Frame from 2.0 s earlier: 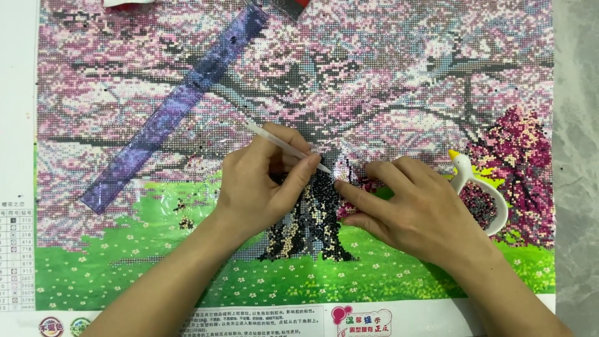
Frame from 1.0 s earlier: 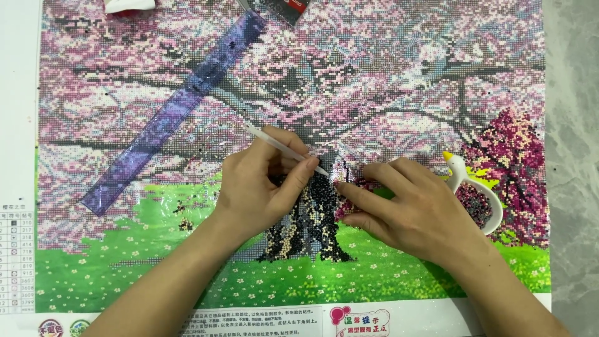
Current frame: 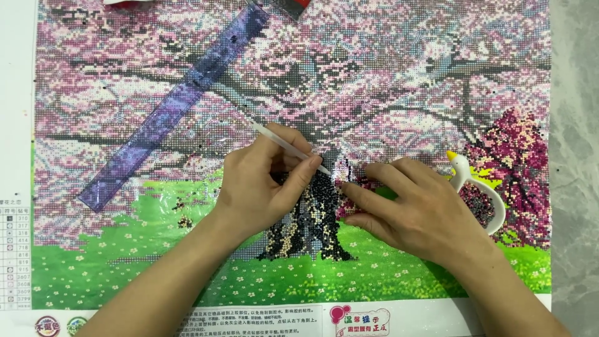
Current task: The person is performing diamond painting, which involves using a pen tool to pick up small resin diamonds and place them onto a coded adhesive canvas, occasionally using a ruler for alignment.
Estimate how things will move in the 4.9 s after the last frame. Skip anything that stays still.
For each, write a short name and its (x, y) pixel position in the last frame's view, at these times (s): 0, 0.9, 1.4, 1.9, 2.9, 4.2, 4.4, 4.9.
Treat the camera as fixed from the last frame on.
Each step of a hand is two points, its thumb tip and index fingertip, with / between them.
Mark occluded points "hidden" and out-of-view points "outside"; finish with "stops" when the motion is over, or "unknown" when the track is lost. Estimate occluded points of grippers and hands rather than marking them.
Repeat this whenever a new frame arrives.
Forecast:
translucent white applicator pen: (290, 149) (304, 163) (305, 171) (305, 173) (303, 172) (307, 184) stops
left hand: (316, 161)/(307, 149) (328, 179)/(320, 165) (330, 179)/(321, 169) (331, 182)/(322, 172) (329, 181)/(322, 172) (336, 188)/(325, 179) stops

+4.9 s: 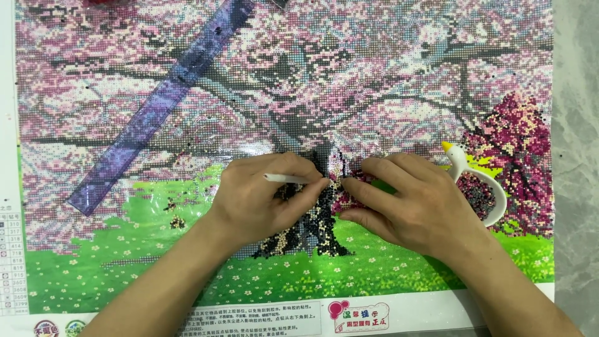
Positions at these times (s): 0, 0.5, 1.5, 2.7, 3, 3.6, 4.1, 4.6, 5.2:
translucent white applicator pen: (297, 180) (295, 176) (274, 151) stops
left hand: (326, 182)/(316, 176) (325, 178)/(313, 171) (306, 153)/(292, 155) (307, 155)/(293, 155) (306, 157)/(295, 156) stops
right hand: (337, 214)/(348, 186) (336, 213)/(348, 185) (335, 218)/(339, 188) (335, 219)/(339, 191) (336, 221)/(339, 191) (336, 221)/(338, 193) (337, 221)/(339, 192) stops

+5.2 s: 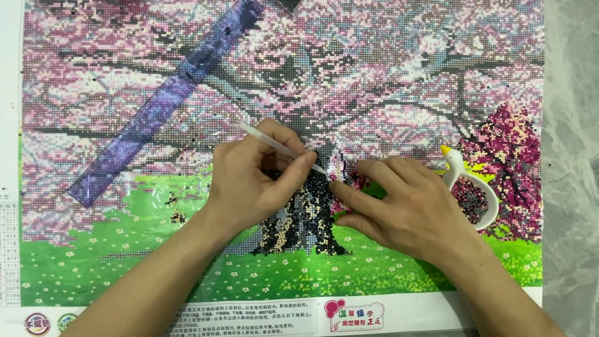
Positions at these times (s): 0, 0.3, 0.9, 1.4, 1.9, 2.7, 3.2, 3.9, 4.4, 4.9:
translucent white applicator pen: (281, 147) (282, 148) (282, 149) (280, 149) (281, 150) (280, 152) (279, 148) (217, 133) (118, 313) (118, 313)
translucent blue ruler: (167, 102) (167, 102) (167, 102) (167, 102) (167, 102) (167, 102) (167, 102) (167, 102) (171, 91) (317, 183)
left hand: (312, 157)/(301, 155) (311, 157)/(300, 155) (311, 157)/(302, 156) (310, 156)/(302, 154) (311, 158)/(302, 155) (312, 156)/(302, 156) (315, 150)/(302, 147) (250, 157)/(248, 127) (168, 132)/(143, 115) (291, 232)/(285, 235)
right hand: (333, 217)/(338, 188) (333, 217)/(340, 189) (334, 215)/(338, 188) (332, 216)/(337, 188) (333, 216)/(337, 187) (332, 215)/(333, 182) (332, 219)/(332, 182) (336, 224)/(338, 161) (343, 229)/(348, 171) (336, 229)/(350, 184)

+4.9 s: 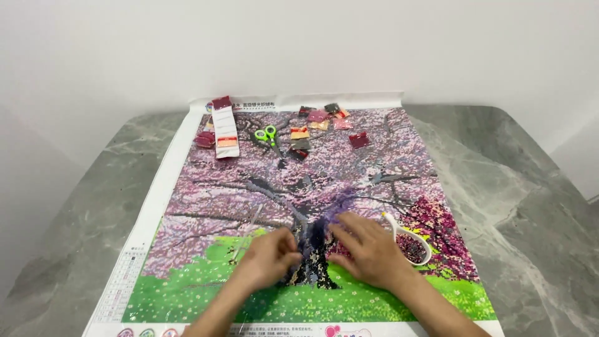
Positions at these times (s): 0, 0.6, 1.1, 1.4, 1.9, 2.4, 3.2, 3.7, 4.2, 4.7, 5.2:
translucent white applicator pen: (245, 234) (245, 234) (245, 234) (245, 234) (245, 234) (245, 234) (245, 234) (245, 234) (245, 234) (262, 209) (255, 179)
translucent blue ruler: (314, 234) (317, 239) (306, 238) (311, 241) (316, 238) (292, 243) (316, 238) (300, 256) (303, 250) stops
left hand: (298, 257)/(295, 257) (312, 259)/(312, 253) (302, 258)/(310, 235) (314, 257)/(319, 236) (320, 256)/(319, 246) (301, 263)/(290, 257) (317, 259)/(308, 254) (305, 270)/(300, 268) (268, 236)/(272, 241) (240, 217)/(252, 204) (280, 229)/(285, 230)
right hand: (325, 259)/(328, 226) (320, 264)/(325, 234) (321, 265)/(321, 233) (326, 263)/(327, 234) (331, 261)/(333, 232) (311, 270)/(311, 237) (313, 279)/(335, 248) (311, 275)/(315, 242) (390, 263)/(385, 259) (401, 271)/(391, 270) (356, 279)/(355, 278)

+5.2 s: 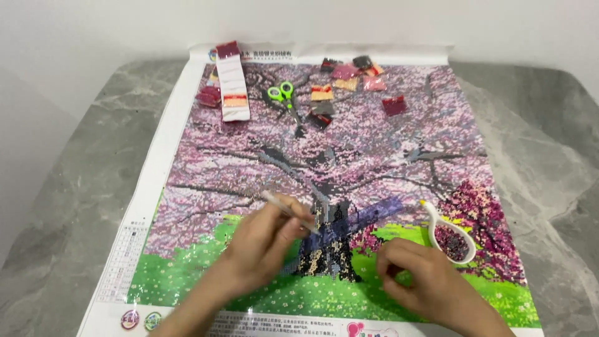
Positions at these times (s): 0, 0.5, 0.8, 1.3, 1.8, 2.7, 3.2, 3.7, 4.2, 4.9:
translucent white applicator pen: hidden (320, 210) (317, 213) (305, 211) (292, 219) (174, 218) (175, 218) (177, 216) stops
left hand: (301, 224)/(307, 224) (320, 258)/(314, 254) (323, 258)/(319, 254) (322, 253)/(320, 249) (313, 255)/(314, 250) (206, 246)/(201, 239) (216, 249)/(214, 241) (219, 251)/(217, 242) (217, 248)/(211, 241) (209, 242)/(202, 237)
right hand: (385, 278)/(385, 278) (363, 281)/(387, 281) (362, 282)/(388, 282) (360, 277)/(385, 279) (358, 277)/(382, 279) (348, 288)/(368, 284) (324, 317)/(331, 310) (317, 314)/(326, 314) stops

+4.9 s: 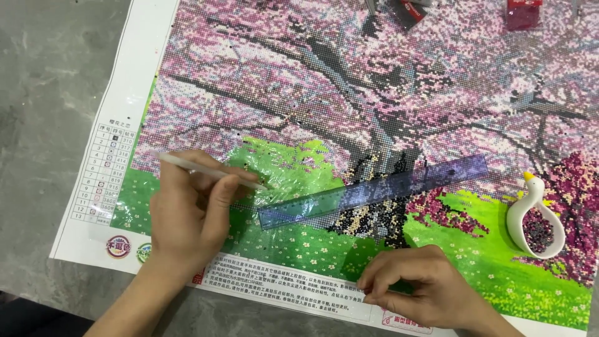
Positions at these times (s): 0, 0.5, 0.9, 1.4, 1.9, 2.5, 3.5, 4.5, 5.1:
translucent white applicator pen: (213, 172) (349, 167) (406, 182) (418, 194) (397, 186) (332, 166) (339, 164) (321, 151) (191, 128)
translucent blue ruler: (374, 192) (376, 188) (403, 205) (421, 211) (421, 211) (378, 209) (350, 252) (355, 263) (355, 263)
left hand: (232, 177)/(221, 169) (358, 174)/(349, 157) (416, 189)/(398, 171) (434, 210)/(418, 187) (414, 205)/(396, 183) (346, 178)/(334, 165) (356, 179)/(345, 165) (340, 165)/(327, 155) (221, 137)/(205, 128)
right hand: (368, 297)/(375, 300) (412, 227)/(389, 197) (416, 237)/(408, 221) (459, 271)/(470, 257) (452, 253)/(461, 242) (432, 254)/(407, 221) (411, 271)/(387, 250) (443, 240)/(408, 203) (451, 226)/(425, 194)

